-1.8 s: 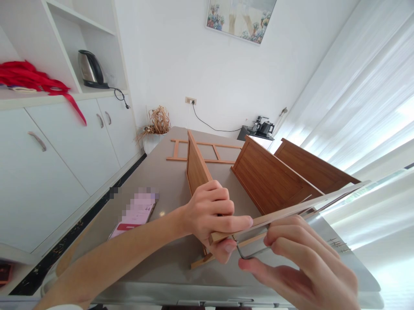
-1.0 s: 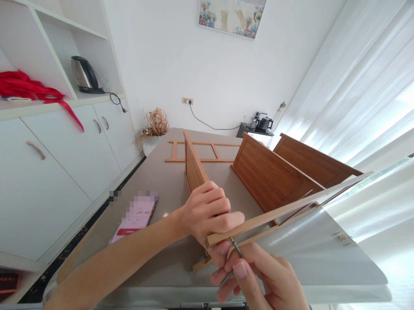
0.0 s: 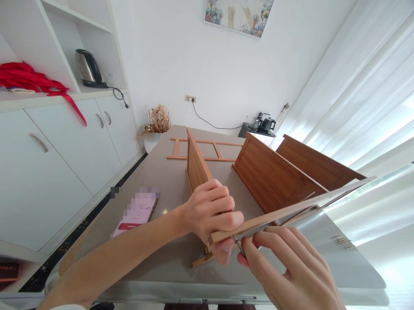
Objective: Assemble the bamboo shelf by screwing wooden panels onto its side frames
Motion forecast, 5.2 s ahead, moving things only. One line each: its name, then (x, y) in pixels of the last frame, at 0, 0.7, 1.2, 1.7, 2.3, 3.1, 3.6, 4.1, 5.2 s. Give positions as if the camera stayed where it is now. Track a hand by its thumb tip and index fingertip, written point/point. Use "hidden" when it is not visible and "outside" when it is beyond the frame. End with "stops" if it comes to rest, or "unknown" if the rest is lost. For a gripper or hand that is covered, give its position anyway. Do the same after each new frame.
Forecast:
metal L-shaped hex key: (244, 254) hidden hidden (247, 262) (244, 251) (239, 254) hidden hidden (242, 252)
left hand: (235, 241)/(239, 223) (233, 228)/(229, 223) (233, 227)/(226, 223) (233, 229)/(226, 224) (236, 237)/(226, 225) (232, 227)/(227, 223) (236, 225)/(226, 223) (236, 239)/(226, 226) (232, 240)/(225, 226)

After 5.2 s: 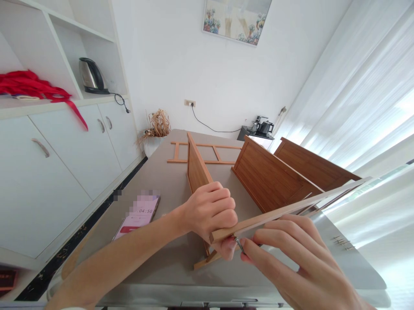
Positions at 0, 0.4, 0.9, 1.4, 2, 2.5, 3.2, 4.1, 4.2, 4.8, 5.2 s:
metal L-shaped hex key: (242, 249) (241, 248) (239, 253) (242, 262) (241, 249) (240, 249) (239, 248) (242, 251) (242, 250) (239, 249) (236, 258)
left hand: (232, 238)/(225, 226) (231, 237)/(224, 226) (232, 226)/(227, 224) (235, 239)/(228, 225) (243, 251)/(227, 225) (233, 238)/(226, 226) (232, 235)/(227, 225) (234, 240)/(228, 227) (234, 238)/(228, 228) (235, 242)/(228, 226) (230, 232)/(228, 224)
right hand: (259, 251)/(244, 251) (261, 252)/(245, 254) (240, 256)/(231, 265) (247, 267)/(237, 265) (258, 243)/(242, 244) (266, 243)/(245, 247) (237, 255)/(229, 264) (262, 252)/(244, 255) (260, 253)/(244, 256) (244, 255)/(238, 270) (236, 261)/(229, 271)

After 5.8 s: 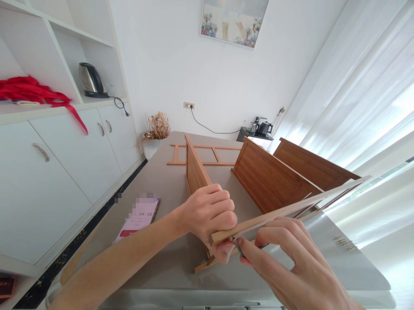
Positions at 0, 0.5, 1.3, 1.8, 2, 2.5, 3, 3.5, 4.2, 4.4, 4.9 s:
metal L-shaped hex key: (240, 250) (240, 249) (239, 248) (238, 252) (232, 270) (241, 252) (240, 249) (238, 252) (231, 264) (238, 262) (240, 250)
left hand: (232, 243)/(227, 228) (232, 240)/(227, 228) (234, 240)/(224, 228) (231, 227)/(227, 226) (231, 234)/(226, 226) (230, 238)/(225, 227) (232, 239)/(226, 229) (231, 227)/(226, 226) (232, 228)/(226, 225) (233, 232)/(225, 227) (231, 237)/(225, 228)
right hand: (262, 250)/(242, 249) (267, 243)/(240, 245) (258, 259)/(244, 259) (238, 259)/(235, 271) (236, 276)/(227, 280) (259, 252)/(243, 254) (260, 251)/(246, 255) (239, 259)/(232, 272) (236, 269)/(231, 284) (251, 257)/(235, 257) (263, 240)/(241, 243)

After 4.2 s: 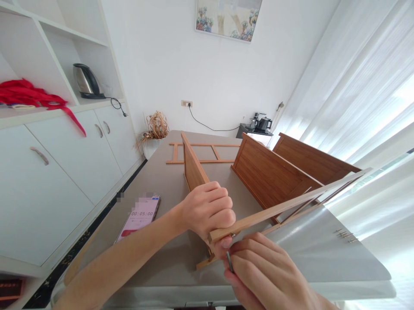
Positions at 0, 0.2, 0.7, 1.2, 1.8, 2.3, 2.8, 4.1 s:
metal L-shaped hex key: (230, 261) (236, 259) (239, 247) (235, 243) (240, 254) (240, 247) stops
left hand: (230, 225)/(225, 222) (231, 229)/(224, 224) (229, 234)/(224, 226) (229, 229)/(224, 223) (231, 235)/(224, 226) stops
right hand: (235, 266)/(230, 280) (250, 253)/(234, 254) (261, 236)/(240, 240) (242, 249)/(242, 271) (248, 251)/(235, 246) (259, 238)/(245, 241) (262, 239)/(245, 242) (260, 241)/(245, 244)

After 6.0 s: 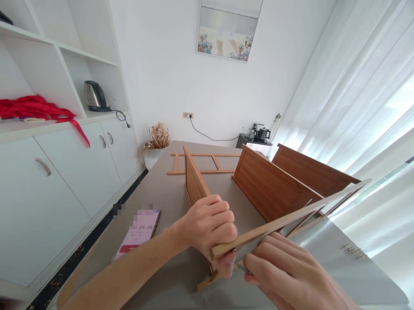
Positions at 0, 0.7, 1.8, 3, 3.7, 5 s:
metal L-shaped hex key: (244, 268) (241, 262) (241, 260) (244, 264) (240, 263) (242, 284)
left hand: (233, 246)/(226, 240) (234, 242)/(226, 239) (231, 257)/(227, 241) (233, 254)/(225, 242) (234, 253)/(225, 243) (237, 259)/(228, 242)
right hand: (257, 273)/(249, 278) (256, 266)/(248, 270) (245, 273)/(246, 300) (268, 262)/(250, 265) (263, 267)/(254, 280) (248, 286)/(233, 293)

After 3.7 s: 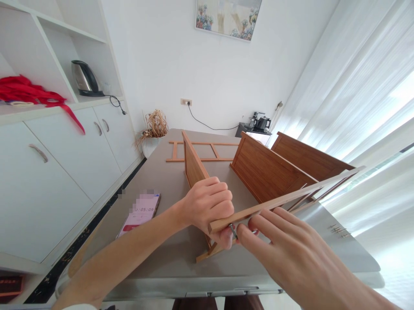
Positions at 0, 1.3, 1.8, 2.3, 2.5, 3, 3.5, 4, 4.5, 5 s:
metal L-shaped hex key: (236, 235) (236, 252) (239, 237) (238, 237) (238, 238) (233, 233) (237, 235) (238, 235) (236, 250) (237, 238)
left hand: (230, 226)/(222, 219) (233, 231)/(225, 218) (237, 228)/(225, 218) (238, 227)/(223, 218) (240, 228)/(222, 219) (233, 225)/(225, 217) (230, 220)/(224, 216) (229, 224)/(221, 217) (229, 227)/(222, 217) (234, 227)/(222, 218)
right hand: (256, 238)/(248, 249) (242, 253)/(229, 259) (260, 231)/(246, 236) (261, 232)/(249, 243) (262, 232)/(250, 243) (245, 242)/(241, 257) (235, 242)/(221, 259) (237, 244)/(231, 261) (239, 255)/(229, 267) (257, 236)/(259, 257)

